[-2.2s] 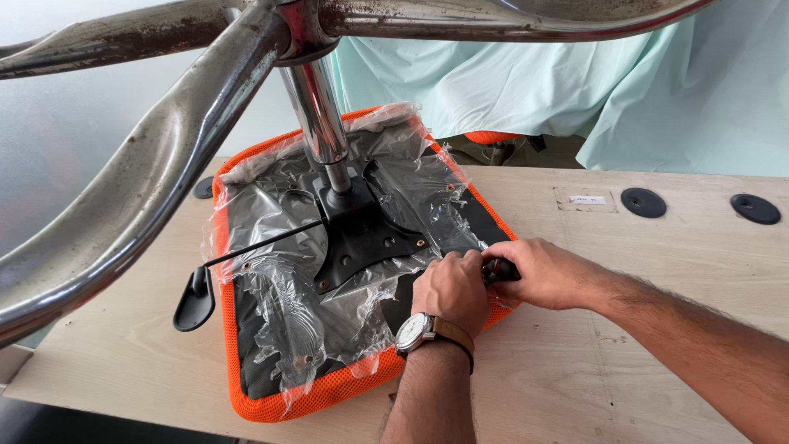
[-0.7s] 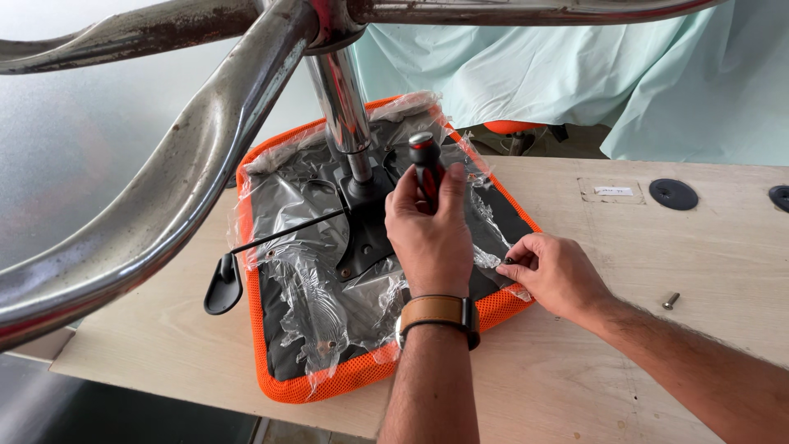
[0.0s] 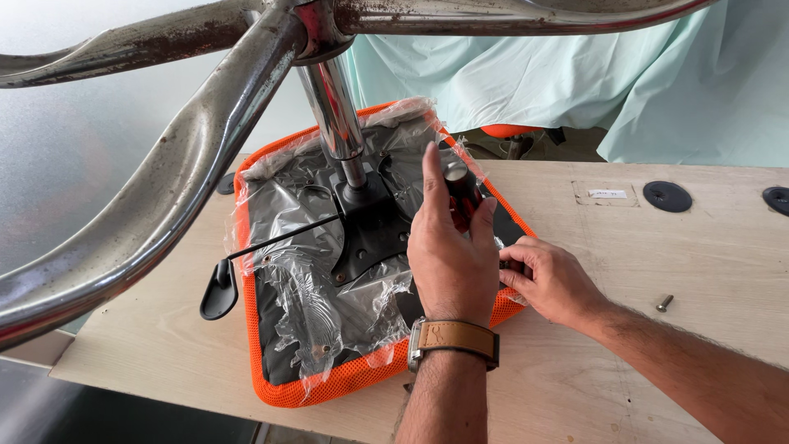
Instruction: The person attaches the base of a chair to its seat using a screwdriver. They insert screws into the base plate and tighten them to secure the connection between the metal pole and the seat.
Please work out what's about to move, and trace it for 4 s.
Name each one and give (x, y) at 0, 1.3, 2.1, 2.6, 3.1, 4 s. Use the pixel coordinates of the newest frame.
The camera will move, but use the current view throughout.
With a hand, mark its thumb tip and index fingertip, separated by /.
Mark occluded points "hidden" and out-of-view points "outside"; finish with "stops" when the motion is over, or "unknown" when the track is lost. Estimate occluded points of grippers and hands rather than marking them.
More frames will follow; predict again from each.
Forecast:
red and black screwdriver: (462, 197) (511, 179) (464, 203) (476, 190) stops
left hand: (489, 204)/(424, 144) (511, 184)/(509, 136) (491, 183)/(459, 176) (502, 171)/(468, 146) (487, 159)/(468, 124) (500, 173)/(468, 139)

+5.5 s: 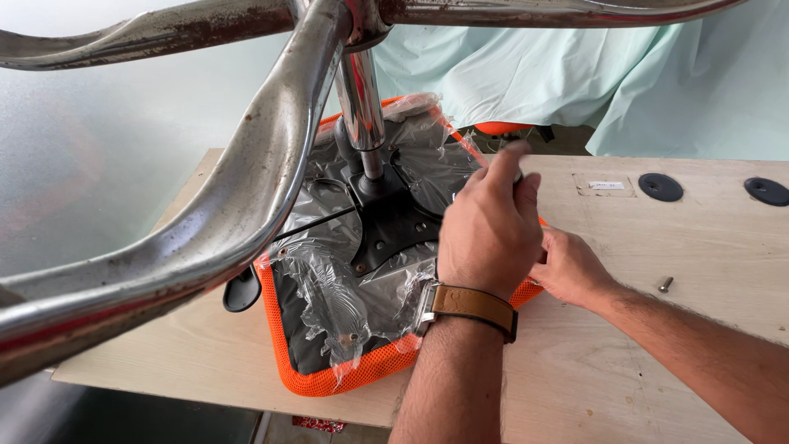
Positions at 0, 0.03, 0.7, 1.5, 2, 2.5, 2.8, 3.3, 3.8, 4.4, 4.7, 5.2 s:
red and black screwdriver: (518, 181) (517, 193) (492, 195) (471, 214) (434, 210) (412, 215) (413, 215) (405, 212) (378, 210) (425, 183) (432, 178) (437, 166)
small metal screw: hidden hidden hidden hidden (474, 234) (478, 227) (481, 224) (459, 225) (463, 224) (463, 224) hidden hidden
left hand: (539, 174)/(523, 153) (539, 178)/(518, 166) (510, 194)/(480, 187) (492, 207)/(463, 202) (452, 198)/(426, 191) (427, 208)/(403, 201) (431, 209)/(403, 202) (422, 206)/(397, 198) (396, 202)/(373, 195) (435, 179)/(414, 165) (445, 177)/(421, 159) (447, 167)/(428, 156)
right hand: (519, 266)/(525, 255) (518, 266)/(526, 257) (512, 262)/(518, 255) (508, 233)/(501, 223) (476, 238)/(477, 231) (485, 214)/(473, 215) (490, 235)/(481, 222) (468, 247)/(461, 229) (462, 238)/(460, 218) stops

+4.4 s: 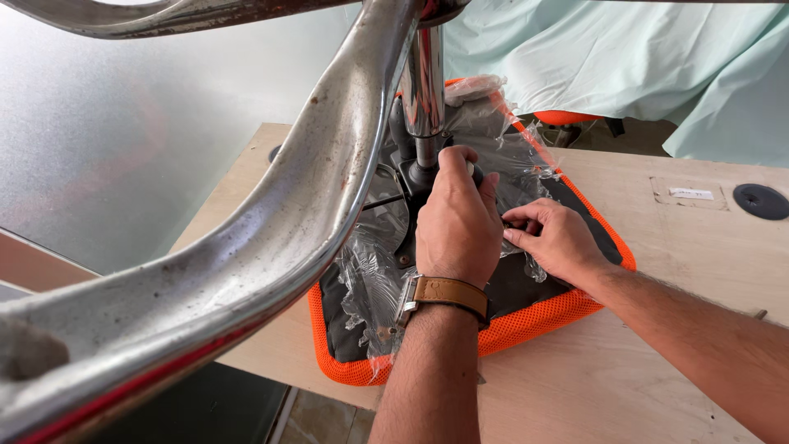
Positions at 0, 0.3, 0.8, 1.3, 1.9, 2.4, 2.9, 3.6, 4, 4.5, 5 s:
red and black screwdriver: (476, 176) (484, 171) (491, 159) (491, 156) (504, 149) (508, 150) (511, 144) (516, 153) (519, 157) (505, 150) (506, 155)
left hand: (488, 173)/(465, 156) (500, 172)/(475, 150) (503, 161)/(482, 147) (503, 157)/(484, 139) (514, 150)/(493, 136) (519, 155)/(498, 141) (522, 135)/(503, 103) (525, 152)/(502, 161) (534, 168)/(504, 134) (514, 152)/(493, 157) (503, 172)/(472, 177)

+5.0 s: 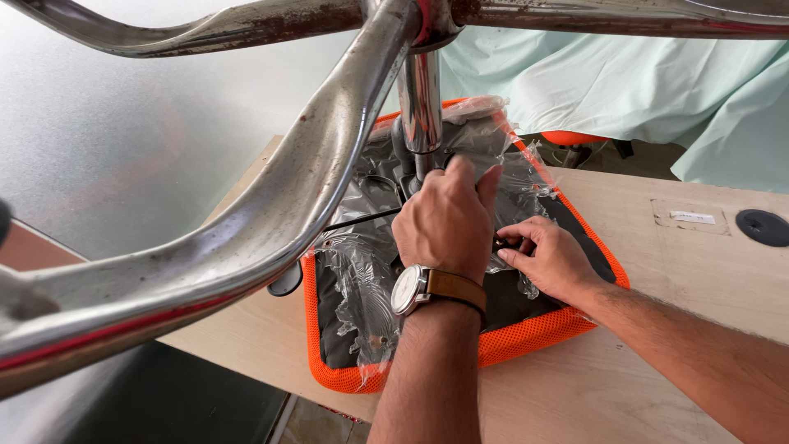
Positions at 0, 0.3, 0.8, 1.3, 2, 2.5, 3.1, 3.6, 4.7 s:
left hand: (488, 190)/(461, 194) (506, 170)/(485, 133) (494, 165)/(486, 167) (484, 170)/(458, 175) (474, 142)/(453, 94) (476, 155)/(450, 103) (503, 167)/(485, 140) (513, 177)/(495, 139) (499, 165)/(486, 149)

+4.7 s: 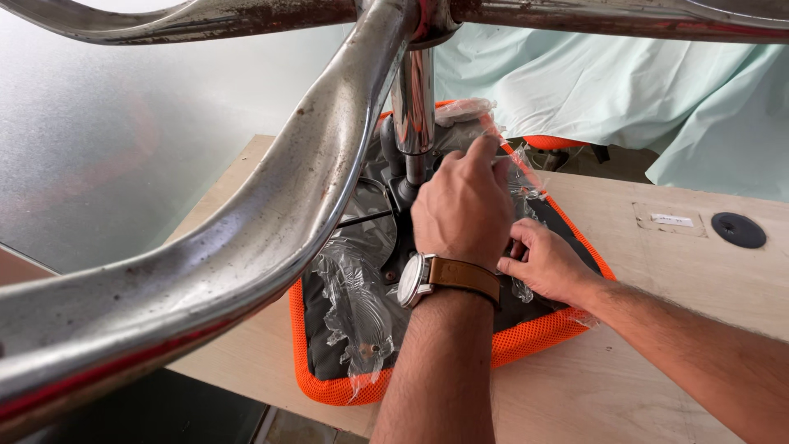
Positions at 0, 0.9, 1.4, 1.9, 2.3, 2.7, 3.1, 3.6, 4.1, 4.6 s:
red and black screwdriver: hidden hidden hidden hidden (512, 186) (529, 163) hidden hidden hidden hidden
left hand: (504, 164)/(490, 148) (510, 168)/(488, 161) (506, 160)/(485, 135) (496, 172)/(473, 194) (539, 196)/(513, 166) (544, 158)/(522, 126) (525, 176)/(492, 150) (529, 156)/(490, 159) (517, 164)/(478, 156) (513, 153)/(471, 143)

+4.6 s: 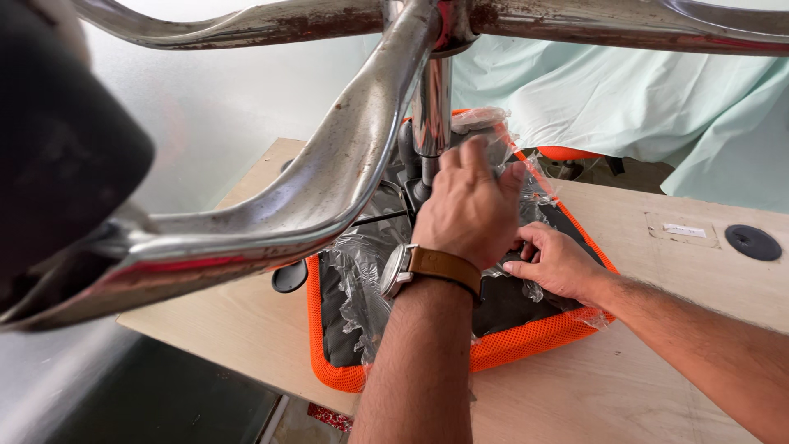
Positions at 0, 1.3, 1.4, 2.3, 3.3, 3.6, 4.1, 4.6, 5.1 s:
left hand: (523, 153)/(483, 143) (522, 176)/(502, 189) (536, 181)/(509, 190) (542, 181)/(506, 198) (498, 172)/(455, 171) (515, 171)/(504, 121) (504, 173)/(506, 118) (515, 180)/(511, 138) (530, 161)/(517, 125)

